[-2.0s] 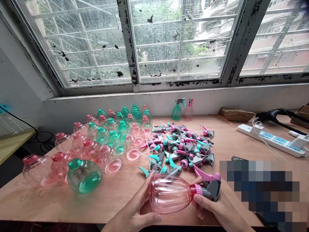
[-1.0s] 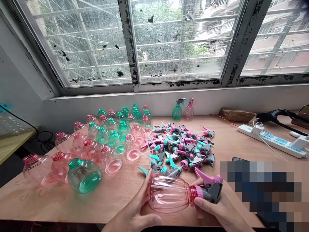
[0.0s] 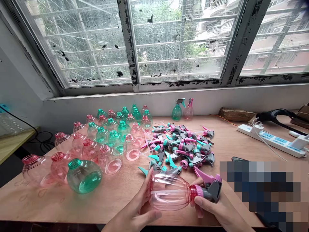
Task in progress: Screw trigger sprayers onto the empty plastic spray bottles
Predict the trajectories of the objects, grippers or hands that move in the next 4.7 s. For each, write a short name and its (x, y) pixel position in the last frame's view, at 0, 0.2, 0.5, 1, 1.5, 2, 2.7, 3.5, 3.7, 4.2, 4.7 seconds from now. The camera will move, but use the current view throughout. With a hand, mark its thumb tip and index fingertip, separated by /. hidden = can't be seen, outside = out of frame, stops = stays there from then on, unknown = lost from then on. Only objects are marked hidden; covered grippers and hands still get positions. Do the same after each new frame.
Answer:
right hand: (195, 195)/(192, 195) (196, 196)/(192, 191) (196, 194)/(192, 190) (195, 194)/(191, 190) (195, 194)/(191, 190) (195, 193)/(191, 192) (196, 194)/(192, 189) (196, 193)/(191, 190) (195, 191)/(192, 189) stops

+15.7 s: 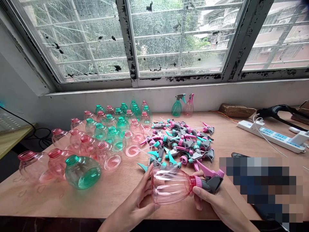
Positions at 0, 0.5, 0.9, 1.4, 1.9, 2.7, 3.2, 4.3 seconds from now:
pink and grey trigger sprayer: (212, 182) (210, 183) (210, 183) (211, 184) (211, 184) (211, 186) (208, 186) (207, 188)
left hand: (158, 205)/(151, 165) (158, 206)/(151, 165) (158, 207)/(152, 166) (158, 207)/(152, 166) (157, 206)/(151, 166) (157, 209)/(151, 166) (156, 208)/(151, 167) (157, 212)/(152, 167)
right hand: (194, 184)/(189, 179) (192, 187)/(188, 185) (192, 186)/(189, 187) (193, 189)/(190, 185) (194, 189)/(191, 186) (193, 192)/(189, 189) (191, 192)/(193, 202) (190, 196)/(187, 187)

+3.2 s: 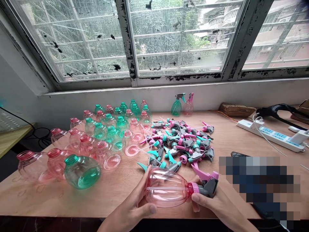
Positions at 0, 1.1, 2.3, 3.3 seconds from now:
pink and grey trigger sprayer: (208, 186) (207, 188) (204, 177) (211, 200)
left hand: (156, 208)/(151, 166) (156, 211)/(151, 166) (164, 229)/(157, 171) (157, 216)/(153, 169)
right hand: (191, 192)/(192, 201) (190, 196)/(187, 186) (193, 186)/(195, 199) (197, 206)/(190, 185)

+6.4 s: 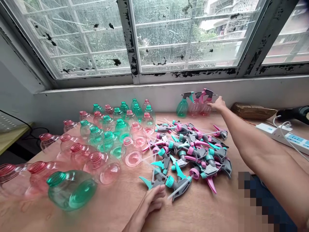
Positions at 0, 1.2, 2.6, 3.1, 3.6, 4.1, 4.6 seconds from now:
pink plastic bottle: (131, 153) (163, 191) (158, 199) (161, 201) (171, 213) (178, 211) (178, 212)
pink and grey trigger sprayer: (209, 172) hidden hidden (266, 221) (219, 225) (225, 224) (225, 223)
left hand: (155, 224)/(162, 188) outside/(156, 191) (146, 225)/(150, 182) outside/(151, 183) outside/(154, 183) outside/(160, 182) outside/(158, 183)

